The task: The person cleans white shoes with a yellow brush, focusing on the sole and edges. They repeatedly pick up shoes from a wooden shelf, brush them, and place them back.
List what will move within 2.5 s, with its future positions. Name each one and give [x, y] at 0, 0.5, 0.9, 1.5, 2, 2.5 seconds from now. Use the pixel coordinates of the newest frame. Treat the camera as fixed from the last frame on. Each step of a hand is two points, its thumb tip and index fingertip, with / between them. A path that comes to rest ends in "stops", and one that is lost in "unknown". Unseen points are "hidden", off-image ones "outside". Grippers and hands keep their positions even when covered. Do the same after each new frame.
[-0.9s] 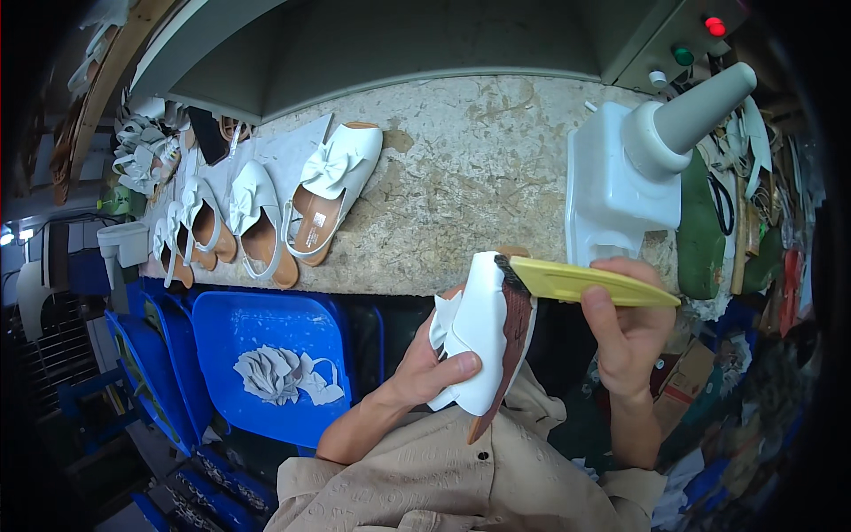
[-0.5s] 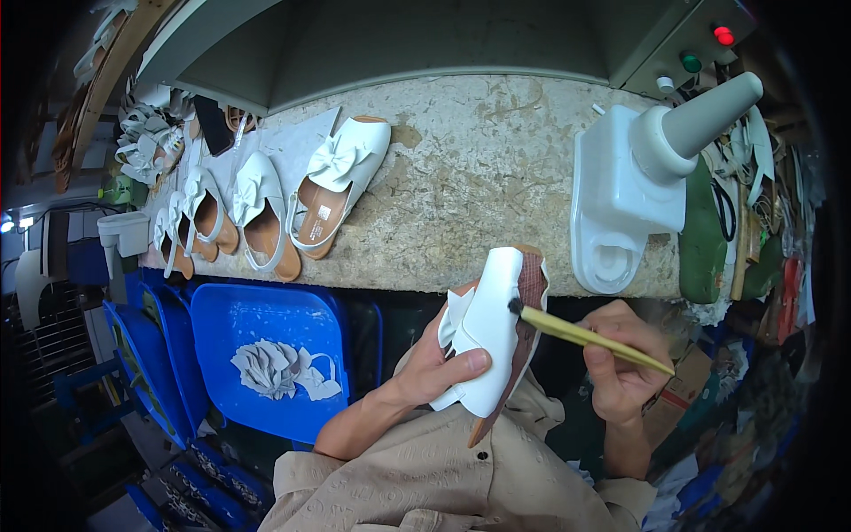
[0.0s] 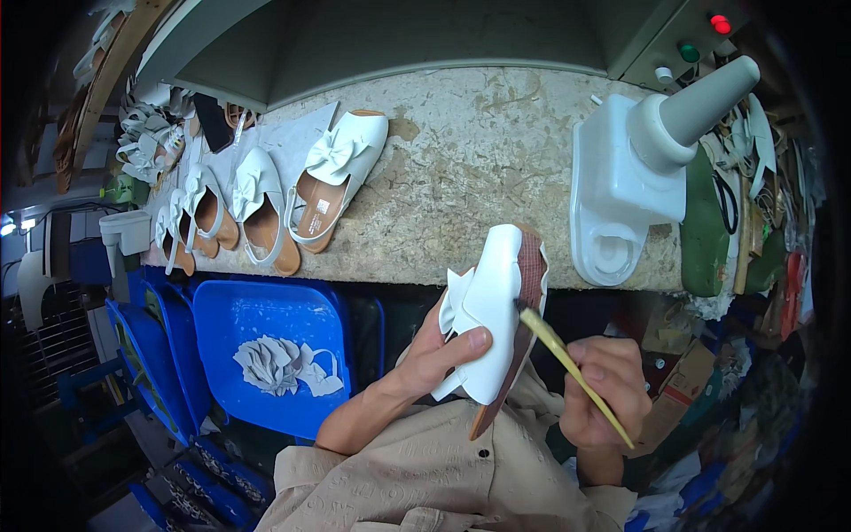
white sandal with bow: [495, 319] [486, 305] [480, 287] [483, 274] [480, 270] [453, 272]
yellow brush: [573, 371] [574, 349] [562, 362] [549, 400] [574, 402] [645, 360]
left hand: [487, 333]/[489, 276] [481, 305]/[487, 268] [480, 285]/[478, 256] [486, 263]/[483, 248] [472, 264]/[468, 241] [412, 252]/[443, 226]
right hand: [553, 382]/[578, 372] [570, 358]/[589, 336] [555, 366]/[572, 351] [541, 403]/[555, 395] [571, 393]/[579, 383] [661, 353]/[648, 342]

